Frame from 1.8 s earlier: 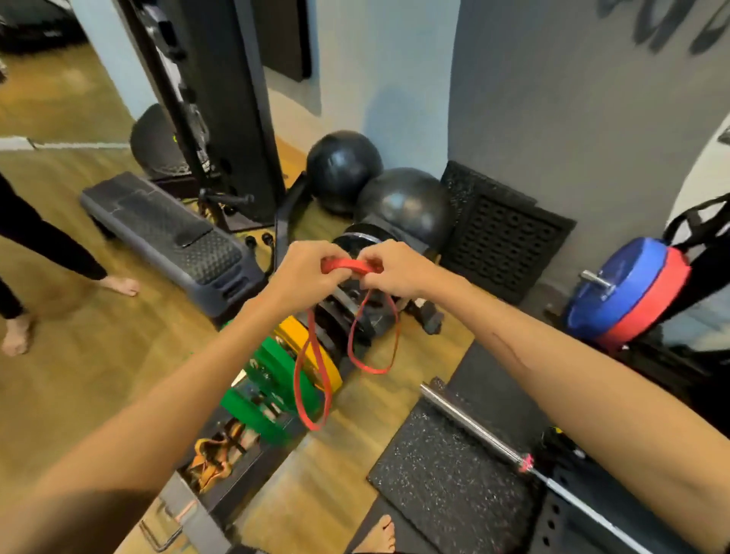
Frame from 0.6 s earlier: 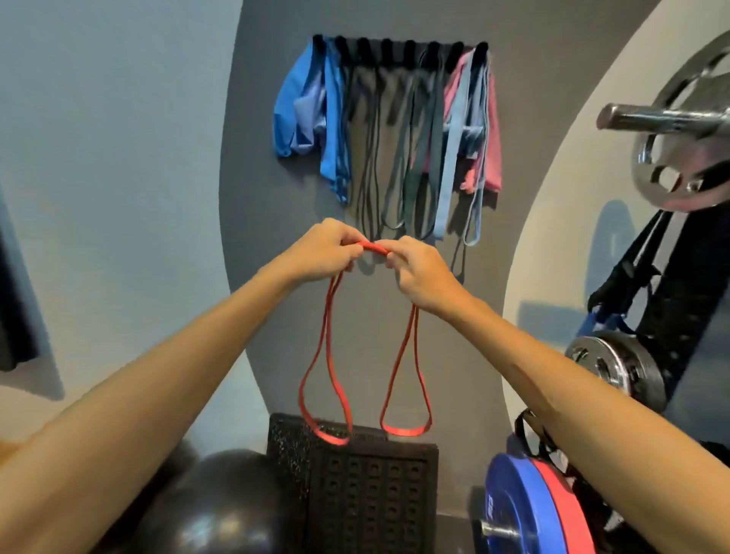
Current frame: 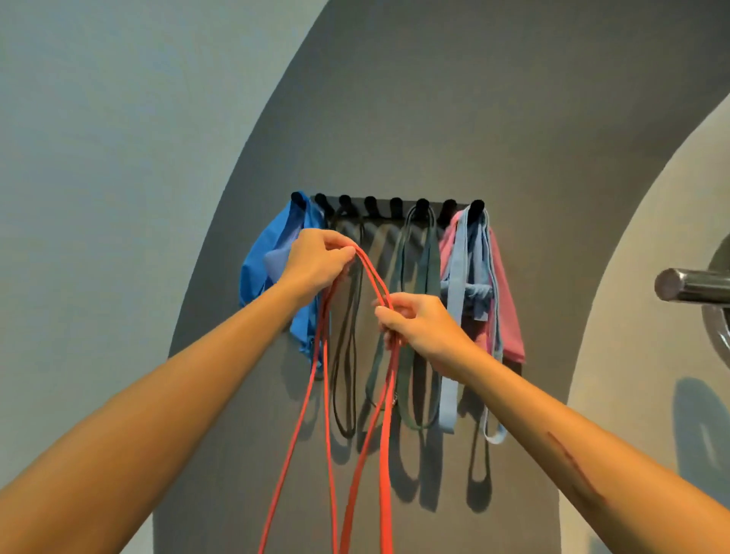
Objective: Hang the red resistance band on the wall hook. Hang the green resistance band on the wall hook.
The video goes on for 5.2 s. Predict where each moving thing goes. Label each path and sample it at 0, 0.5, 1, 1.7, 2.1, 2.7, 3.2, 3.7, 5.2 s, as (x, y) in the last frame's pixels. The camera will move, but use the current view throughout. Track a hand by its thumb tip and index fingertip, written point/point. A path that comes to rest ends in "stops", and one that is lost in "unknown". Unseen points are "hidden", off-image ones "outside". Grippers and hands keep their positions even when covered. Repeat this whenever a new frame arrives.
red resistance band: (365, 258) (342, 216) (327, 186) (311, 257) (314, 273) hidden hidden hidden hidden
left hand: (349, 250)/(359, 251) (323, 207)/(331, 206) (307, 191)/(310, 192) (312, 228)/(311, 228) (293, 320)/(282, 284) outside unknown
right hand: (378, 311)/(370, 313) (340, 264)/(339, 267) (330, 206)/(322, 217) (327, 251)/(339, 221) (285, 332)/(282, 293) outside unknown

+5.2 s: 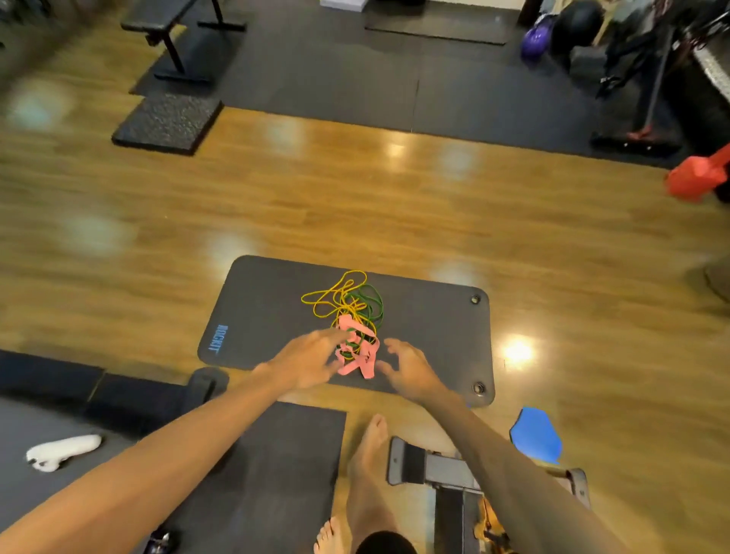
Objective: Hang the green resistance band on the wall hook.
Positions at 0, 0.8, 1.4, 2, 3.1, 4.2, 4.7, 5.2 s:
green resistance band: (367, 304) (367, 304) (371, 303) (370, 302) outside (291, 120) (365, 100) (482, 402)
left hand: (341, 354)/(351, 328) (354, 322)/(360, 311) (365, 302)/(370, 299) (358, 303)/(360, 302) outside (276, 130)/(290, 114) (347, 120)/(366, 118) (461, 386)/(470, 391)
right hand: (378, 363)/(386, 350) (385, 307)/(382, 310) (373, 303)/(374, 306) (370, 309)/(371, 311) (300, 5)/outside (274, 110)/(278, 107) (365, 128)/(365, 135) (473, 405)/(458, 445)

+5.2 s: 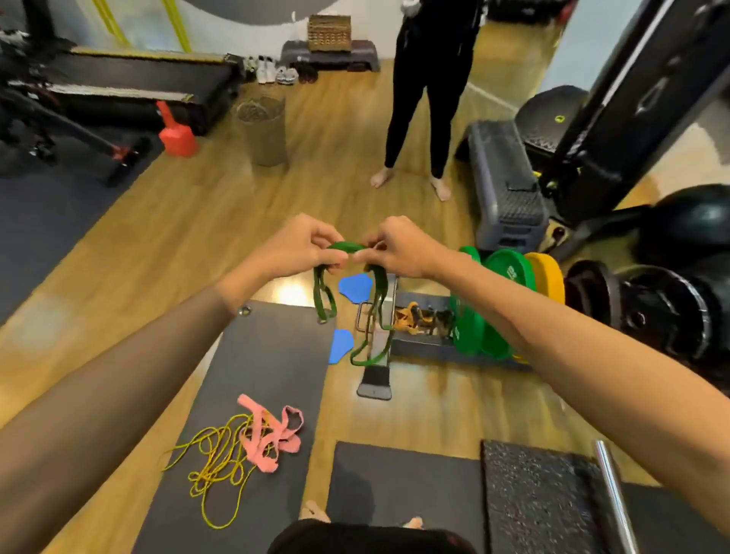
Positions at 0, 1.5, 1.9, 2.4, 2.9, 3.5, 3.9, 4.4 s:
green resistance band: (351, 248) outside outside outside hidden hidden hidden hidden
left hand: (342, 260)/(345, 257) outside outside outside unknown
right hand: (352, 256)/(371, 266) outside outside outside unknown

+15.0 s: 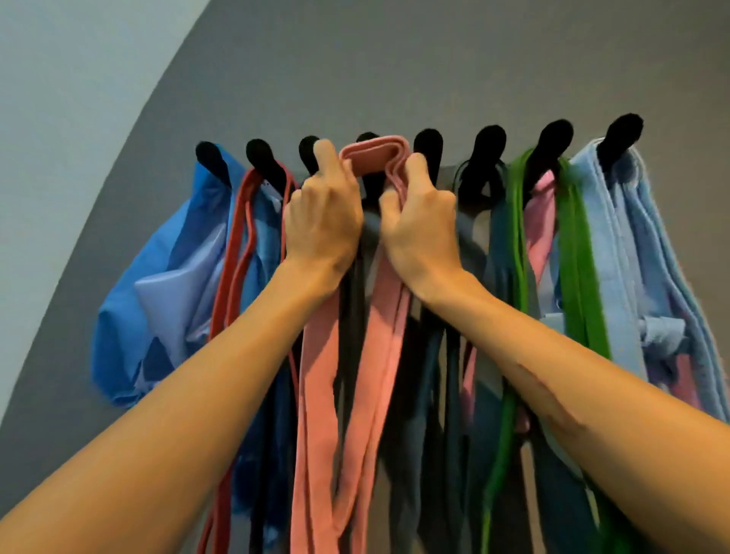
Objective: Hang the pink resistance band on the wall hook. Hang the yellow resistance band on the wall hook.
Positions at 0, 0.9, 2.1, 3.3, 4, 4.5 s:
pink resistance band: (376, 153) (375, 367) hidden hidden hidden hidden
left hand: (347, 152)/(327, 153) (379, 237)/(359, 272) unknown
right hand: (393, 184)/(396, 174) (386, 254)/(385, 222) unknown

